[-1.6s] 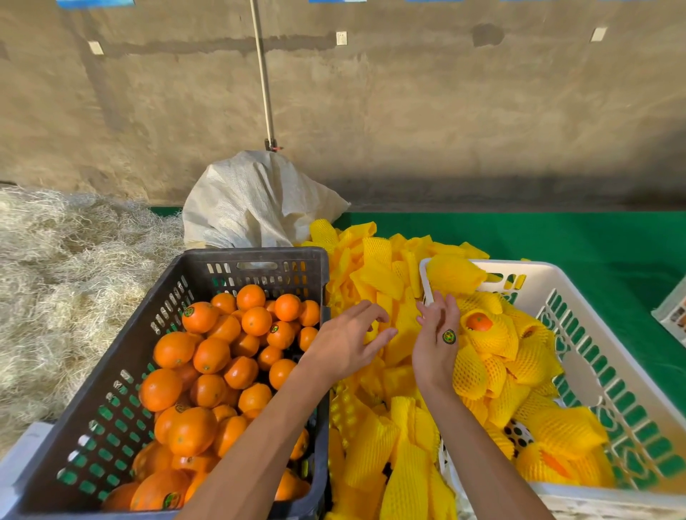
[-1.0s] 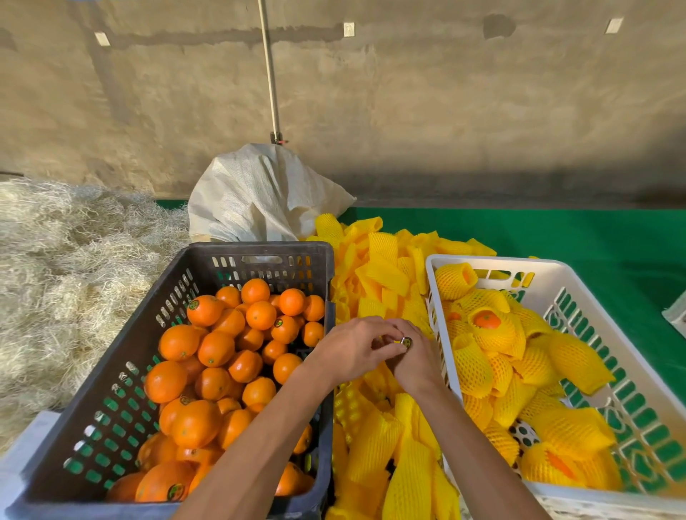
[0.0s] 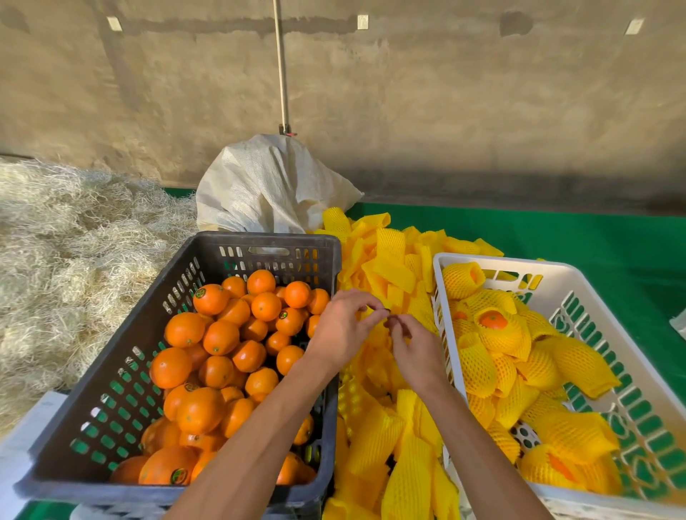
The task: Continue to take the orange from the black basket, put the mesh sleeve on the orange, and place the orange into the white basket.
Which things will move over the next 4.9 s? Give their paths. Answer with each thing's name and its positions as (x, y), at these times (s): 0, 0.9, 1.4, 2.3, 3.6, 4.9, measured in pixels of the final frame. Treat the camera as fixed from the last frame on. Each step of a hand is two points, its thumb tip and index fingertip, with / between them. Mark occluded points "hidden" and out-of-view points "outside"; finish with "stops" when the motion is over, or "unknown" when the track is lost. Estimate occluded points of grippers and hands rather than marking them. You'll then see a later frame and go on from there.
small round dark sticker: (388, 317) (375, 367) (377, 359) (393, 325) (386, 351) (419, 313)
orange: (290, 360) (291, 334) (291, 322) (369, 299) (359, 291) (368, 288)
yellow mesh sleeve: hidden hidden hidden hidden (366, 401) (398, 330)
left hand: (387, 312)/(384, 313) (300, 378)/(305, 339) (297, 324)/(282, 316) (377, 307)/(376, 280) (368, 282)/(364, 269) (387, 305)/(368, 268)
right hand: (391, 321)/(386, 318) (375, 362)/(374, 366) (379, 347)/(378, 360) (405, 310)/(391, 321) (371, 372)/(373, 352) (390, 327)/(413, 312)

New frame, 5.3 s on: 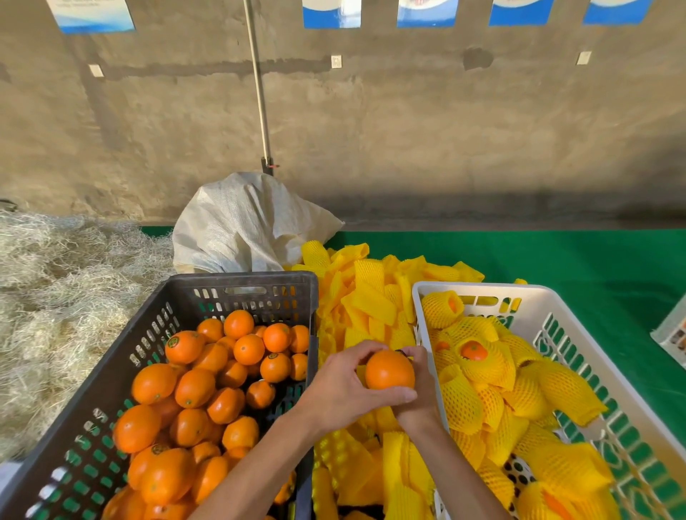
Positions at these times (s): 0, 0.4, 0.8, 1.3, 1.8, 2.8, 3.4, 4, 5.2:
small round dark sticker: (401, 353) (401, 353) (407, 356) (388, 364) (421, 360) (406, 360) (405, 365) (389, 299) (368, 345)
orange: (389, 372) (378, 369) (361, 354) (351, 337) (367, 353) (364, 353) (368, 359) hidden hidden
yellow mesh sleeve: (377, 395) (376, 403) (375, 384) (366, 377) (389, 357) (368, 343) (370, 350) (460, 373) hidden
orange: (278, 337) (278, 337) (278, 337) (278, 337) (278, 337) (278, 337) (278, 337) (278, 337) (283, 323)
left hand: (415, 391)/(398, 347) (393, 361)/(386, 356) (381, 350)/(371, 343) (362, 322)/(360, 324) (391, 359)/(365, 328) (373, 366)/(357, 329) (384, 354)/(357, 334) (411, 365)/(425, 368) (285, 314)/(275, 319)
right hand: (387, 365)/(396, 358) (375, 366)/(393, 352) (383, 353)/(399, 349) (365, 363)/(378, 354) (399, 348)/(410, 347) (379, 357)/(397, 350) (385, 359)/(398, 358) (377, 313)/(390, 296) (359, 367)/(369, 340)

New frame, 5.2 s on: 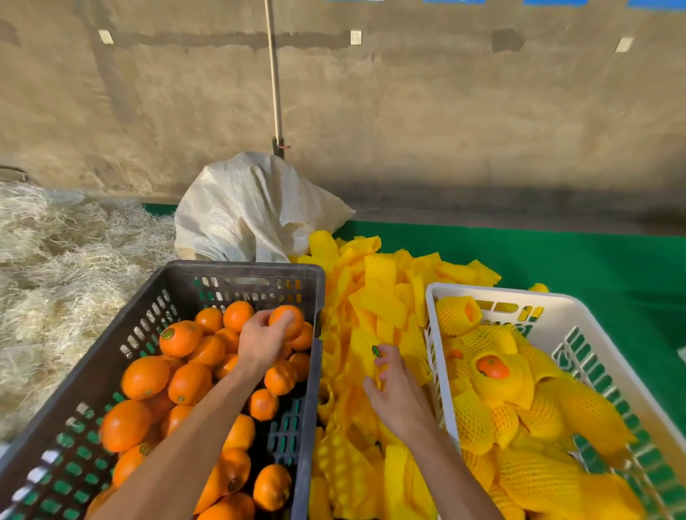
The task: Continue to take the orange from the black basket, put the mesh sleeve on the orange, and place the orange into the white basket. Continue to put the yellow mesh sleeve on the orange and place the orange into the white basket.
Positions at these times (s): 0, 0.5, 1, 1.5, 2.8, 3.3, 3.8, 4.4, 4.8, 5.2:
small round dark sticker: (376, 351) (372, 341) (368, 332) hidden hidden hidden hidden hidden hidden hidden
orange: (286, 321) (305, 315) (320, 316) (358, 332) (364, 324) (378, 337) (369, 339) (370, 348) (329, 308) (350, 327)
yellow mesh sleeve: hidden (360, 358) (355, 356) (379, 340) (380, 355) (377, 371) (380, 364) (377, 378) (353, 342) (362, 338)
left hand: (288, 311)/(278, 315) (300, 299)/(317, 299) (314, 297)/(320, 297) (386, 333)/(373, 312) (375, 329)/(366, 312) (376, 328)/(383, 335) (389, 344)/(361, 333) (378, 350)/(373, 334) (326, 292)/(332, 295) (372, 324)/(334, 294)
right hand: (365, 374)/(378, 345) (366, 373)/(382, 331) (359, 351)/(370, 327) (398, 318)/(399, 320) (391, 333)/(397, 336) (375, 345)/(382, 333) (398, 318)/(406, 323) (388, 330)/(398, 331) (365, 338)/(376, 345) (384, 323)/(391, 329)

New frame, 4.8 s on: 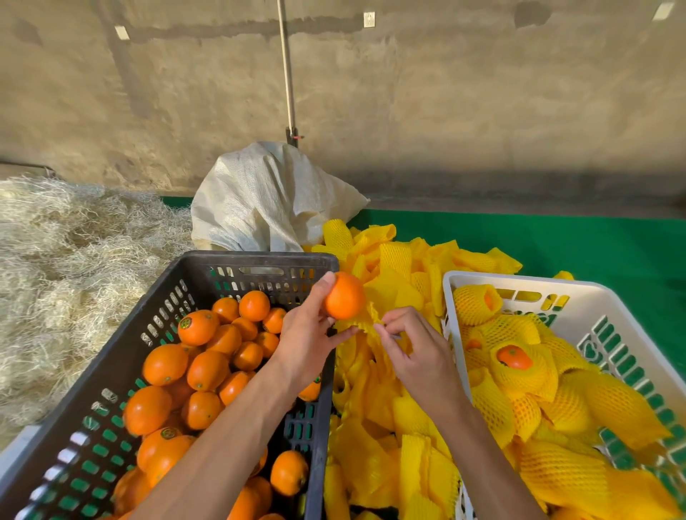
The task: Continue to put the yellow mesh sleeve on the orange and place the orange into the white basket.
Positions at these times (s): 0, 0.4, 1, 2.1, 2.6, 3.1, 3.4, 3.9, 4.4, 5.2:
small round dark sticker: hidden hidden (398, 322) (412, 332) (420, 334) (422, 341) (422, 334) (432, 342) (425, 339) (424, 345)
orange: (342, 296) (364, 316) (351, 309) (349, 305) (366, 314) (364, 308) (379, 328) (379, 321) (374, 322) (373, 313)
yellow mesh sleeve: (367, 330) (376, 327) (364, 324) (367, 316) (385, 306) (385, 307) (380, 312) (391, 328) (371, 310) (372, 304)
left hand: (338, 280)/(345, 283) (386, 312)/(347, 283) (363, 300)/(353, 294) (360, 309)/(338, 290) (381, 332)/(364, 292) (384, 314)/(354, 286) (386, 349)/(381, 293) (389, 318)/(368, 287) (389, 329)/(368, 288) (393, 322)/(364, 290)
right hand: (378, 327)/(390, 334) (399, 311)/(406, 317) (376, 320)/(391, 315) (383, 325)/(405, 329) (392, 321)/(412, 331) (401, 319)/(419, 338) (396, 316)/(415, 331) (416, 313)/(431, 343) (402, 315)/(424, 340) (396, 318)/(422, 340)

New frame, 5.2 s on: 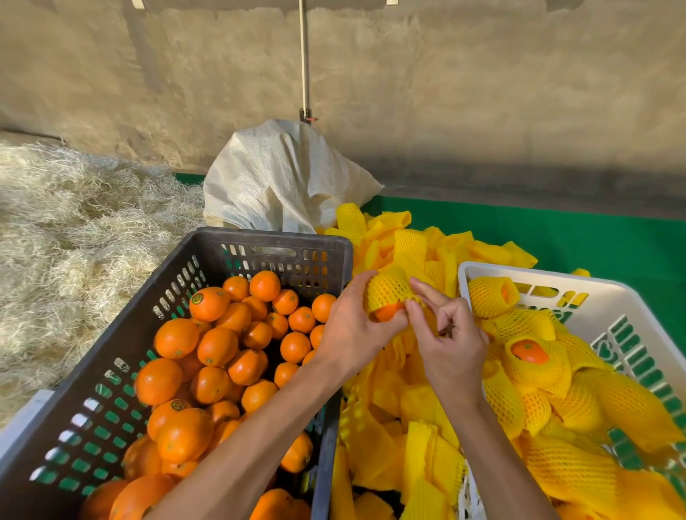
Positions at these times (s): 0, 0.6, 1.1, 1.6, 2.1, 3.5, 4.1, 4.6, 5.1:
small round dark sticker: (441, 333) (439, 338) (420, 328) (405, 321) (393, 315) (394, 319) (378, 305) (341, 322) (341, 323)
orange: (387, 299) (391, 308) (441, 310) (495, 312) stops
yellow mesh sleeve: (387, 289) (394, 297) (498, 300) (498, 327) stops
orange: (265, 285) (265, 285) (265, 285) (265, 285) (265, 282) (334, 286) (337, 275) (293, 269) (308, 264)
left hand: (410, 308)/(380, 274) (409, 305)/(380, 289) (449, 305)/(458, 302) (324, 274)/(316, 263) (265, 297)/(261, 267) (319, 261)/(350, 272) (335, 267)/(355, 270) (277, 257)/(319, 264) (292, 254)/(332, 264)
right hand: (414, 305)/(440, 328) (421, 301)/(429, 326) (453, 241)/(440, 237) (402, 289)/(401, 294) (396, 304)/(390, 311) (378, 316)/(385, 321) (381, 300)/(376, 291) (340, 318)/(343, 320) (372, 350)/(359, 326)

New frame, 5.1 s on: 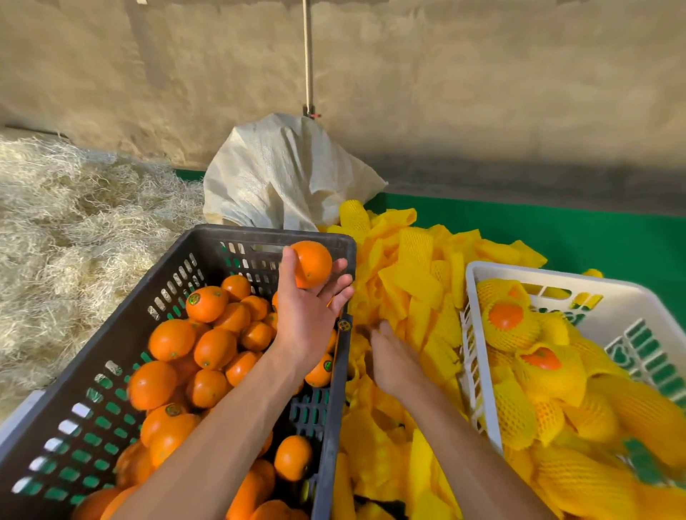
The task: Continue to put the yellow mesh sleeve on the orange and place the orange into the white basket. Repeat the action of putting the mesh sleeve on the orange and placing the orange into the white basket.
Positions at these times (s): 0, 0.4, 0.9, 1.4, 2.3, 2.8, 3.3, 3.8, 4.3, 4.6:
orange: (309, 264) (334, 259) (394, 297) (363, 286) (369, 285) (362, 277) (528, 287) (613, 365) stops
yellow mesh sleeve: hidden (380, 320) (403, 278) (386, 282) (370, 270) (358, 277) (528, 284) (611, 363) stops
left hand: (292, 253)/(334, 264) (333, 256)/(353, 267) (400, 288)/(410, 291) (385, 292)/(372, 277) (384, 289)/(369, 267) (360, 298)/(350, 259) (365, 292)/(356, 276) (320, 368)/(303, 345) (322, 372)/(326, 338) (320, 379)/(323, 340)
right hand: (376, 354)/(362, 328) (399, 292)/(404, 329) (385, 308)/(409, 266) (383, 299)/(394, 255) (401, 289)/(401, 269) (399, 287)/(370, 306) (507, 280)/(468, 270) (383, 362)/(385, 346) (398, 383)/(394, 381) (387, 321)/(392, 322)

